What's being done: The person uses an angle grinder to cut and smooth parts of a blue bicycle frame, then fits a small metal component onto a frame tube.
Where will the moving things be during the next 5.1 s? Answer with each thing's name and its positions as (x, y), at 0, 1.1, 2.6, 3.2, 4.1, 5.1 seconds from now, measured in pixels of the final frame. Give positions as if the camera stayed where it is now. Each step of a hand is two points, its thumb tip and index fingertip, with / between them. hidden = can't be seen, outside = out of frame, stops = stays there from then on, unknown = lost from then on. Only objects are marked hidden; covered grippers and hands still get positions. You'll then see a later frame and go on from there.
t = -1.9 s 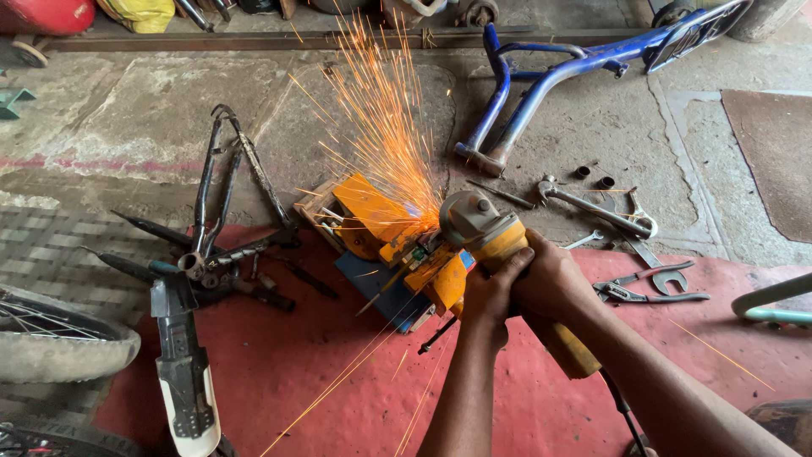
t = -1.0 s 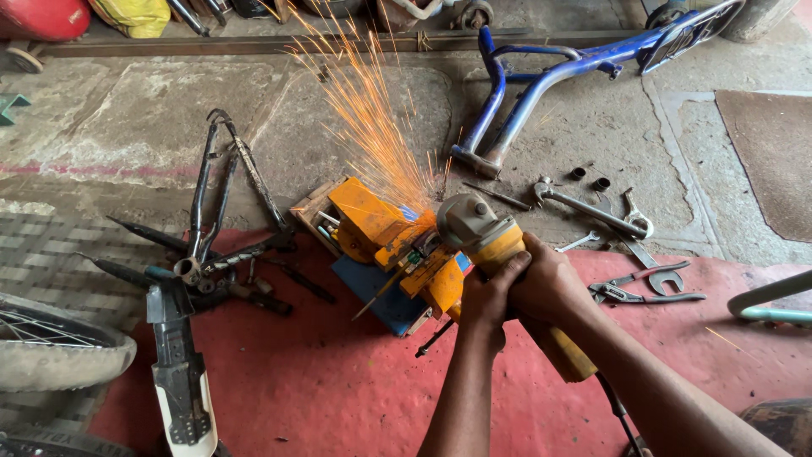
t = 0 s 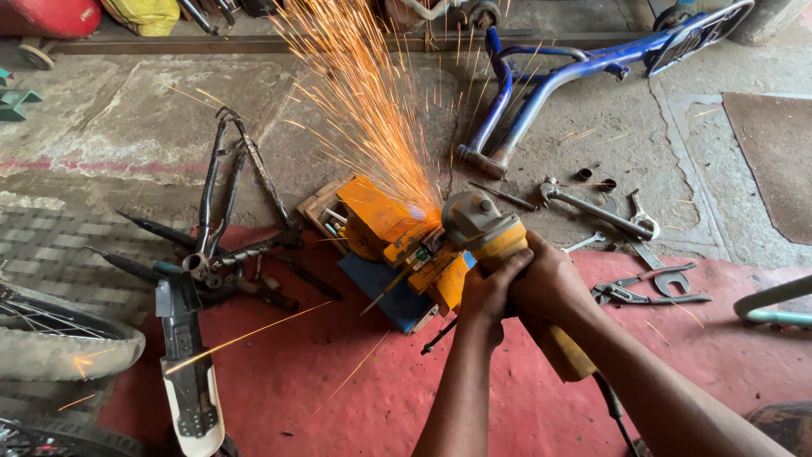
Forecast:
yellow angle grinder: (514, 264) (514, 265) (511, 262) (514, 243) (509, 238) (507, 253)
left hand: (524, 253)/(517, 249) (525, 256)/(519, 247) (516, 249)/(511, 241) (517, 230)/(527, 227) (505, 225)/(517, 219) (507, 248)/(508, 236)
right hand: (497, 277)/(511, 250) (497, 273)/(513, 245) (489, 271)/(512, 247) (500, 253)/(519, 241) (503, 258)/(514, 225) (495, 267)/(506, 234)

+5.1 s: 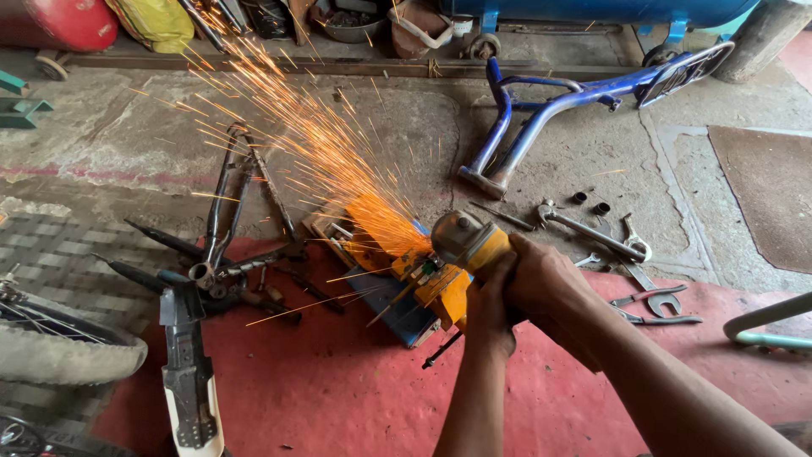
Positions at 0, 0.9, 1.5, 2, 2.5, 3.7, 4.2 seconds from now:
yellow angle grinder: (505, 264) (503, 277) (521, 281) (528, 283) (521, 286) stops
left hand: (505, 259)/(506, 249) (508, 275)/(506, 264) (529, 279)/(524, 265) (536, 274)/(529, 266) (528, 280)/(520, 266) (525, 286)/(514, 272) (522, 285)/(515, 272)
right hand: (494, 277)/(504, 246) (498, 292)/(503, 262) (508, 300)/(523, 266) (513, 299)/(529, 265) (503, 305)/(518, 268) (507, 301)/(516, 277) (504, 305)/(519, 270)

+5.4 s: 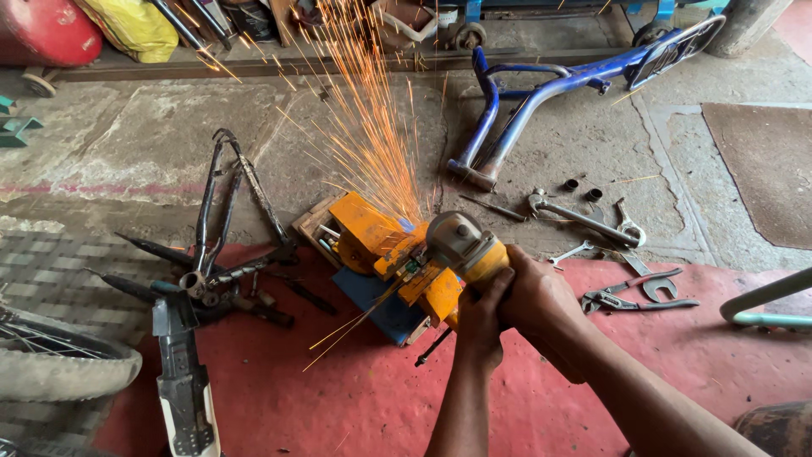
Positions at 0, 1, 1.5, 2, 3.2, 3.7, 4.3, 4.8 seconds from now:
left hand: (504, 274)/(501, 262) (501, 266)/(502, 256) (496, 270)/(498, 256) (517, 267)/(518, 261) (515, 272)/(509, 262) (511, 272)/(507, 263) (506, 274)/(502, 261) (499, 271)/(498, 259)

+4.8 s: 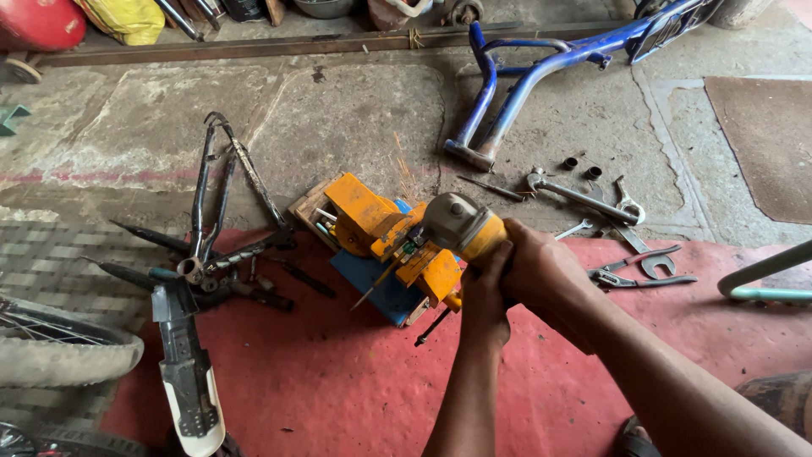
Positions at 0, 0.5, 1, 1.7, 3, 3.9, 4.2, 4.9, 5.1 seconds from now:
yellow angle grinder: (502, 255) (504, 254) (504, 250) (495, 236) (568, 238) (619, 206) (650, 208) (581, 297) (576, 311)
left hand: (502, 246)/(500, 236) (504, 244)/(504, 234) (504, 240)/(504, 231) (495, 229)/(497, 220) (605, 342)/(572, 320) (717, 298)/(649, 273) (718, 301)/(655, 259) (593, 348)/(560, 338) (586, 344)/(559, 333)
right hand: (492, 264)/(500, 235) (491, 262)/(500, 234) (489, 248)/(502, 234) (487, 241)/(500, 216) (536, 229)/(548, 213) (583, 254)/(631, 187) (617, 226)/(636, 180) (547, 299)/(575, 267) (552, 321)/(568, 292)

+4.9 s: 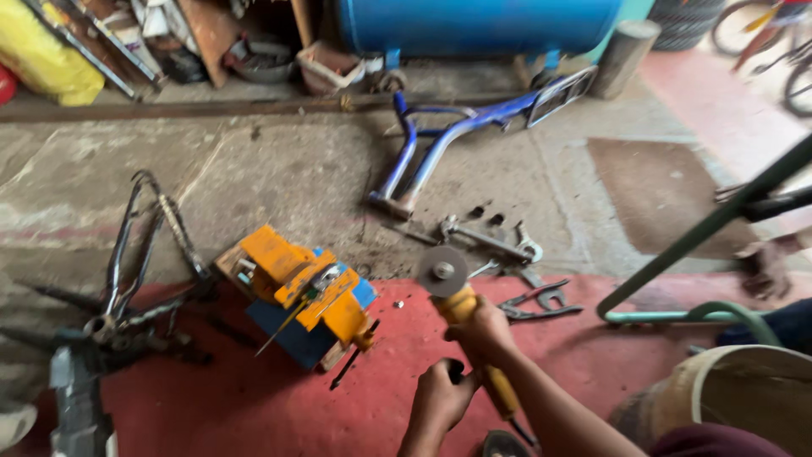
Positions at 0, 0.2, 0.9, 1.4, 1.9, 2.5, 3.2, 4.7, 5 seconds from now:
yellow angle grinder: (473, 330) (478, 345) (473, 364) stops
slip-joint pliers: (535, 303) (535, 303) (517, 299) (522, 280) stops
silver combination wrench: (457, 318) (457, 318) (457, 318) (457, 318) (470, 314) (580, 218) (596, 181) hidden hidden
left hand: (482, 376)/(458, 370) (475, 373)/(457, 365) (483, 331)/(474, 326) (464, 320)/(457, 313) (464, 318)/(458, 312) (464, 332)/(457, 324) (460, 343)/(449, 334) (336, 316)/(283, 261) (337, 313)/(292, 255)
right hand: (445, 334)/(469, 304) (459, 356)/(472, 328) (502, 322)/(495, 302) (491, 280)/(490, 267) (460, 322)/(464, 312) (541, 237)/(540, 223) (474, 275)/(471, 275) (370, 331)/(370, 321) (324, 376)/(330, 366)

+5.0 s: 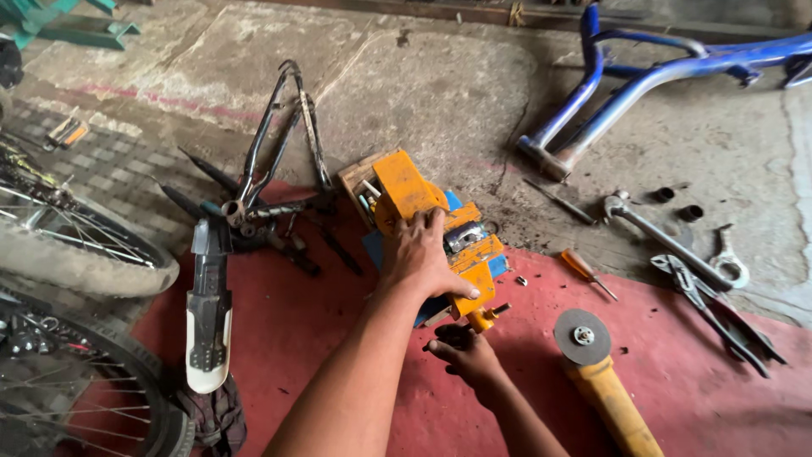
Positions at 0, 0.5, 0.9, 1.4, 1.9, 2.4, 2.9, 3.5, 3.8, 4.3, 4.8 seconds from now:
yellow angle grinder: (606, 391) (606, 391) (606, 391) (606, 391) (606, 391) (606, 391) (606, 391) (606, 391) (606, 391) (617, 419) (608, 411)
orange bench vise: (436, 231) (429, 227) (428, 230) (437, 229) (435, 230) (424, 236) (429, 226) (460, 267) stops
green-handled screwdriver: (437, 262) (437, 262) (437, 262) (437, 262) (437, 262) (437, 262) (421, 246) (372, 331) (453, 395) (456, 375) (501, 377)
short blue metal tube piece: (464, 236) (464, 236) (464, 236) (464, 236) (464, 236) (464, 236) (464, 236) (464, 236) (464, 236) (510, 387) (570, 392)
left hand: (471, 295)/(435, 207) (454, 293)/(428, 204) (461, 283)/(436, 199) (446, 294)/(438, 206) (442, 301)/(438, 209) (439, 304)/(432, 215) (442, 301)/(435, 208) (382, 335)/(369, 338) (454, 398)/(448, 392) (448, 376)/(463, 368) (492, 376)/(508, 365)
right hand: (432, 348)/(439, 335) (427, 333)/(431, 316) (478, 316)/(483, 315) (470, 352)/(452, 331) (475, 330)/(488, 327) (485, 319)/(511, 300) (571, 263)/(582, 266) (583, 267)/(587, 267) (555, 364)/(564, 366) (566, 396)/(570, 382) (598, 348)/(585, 334)

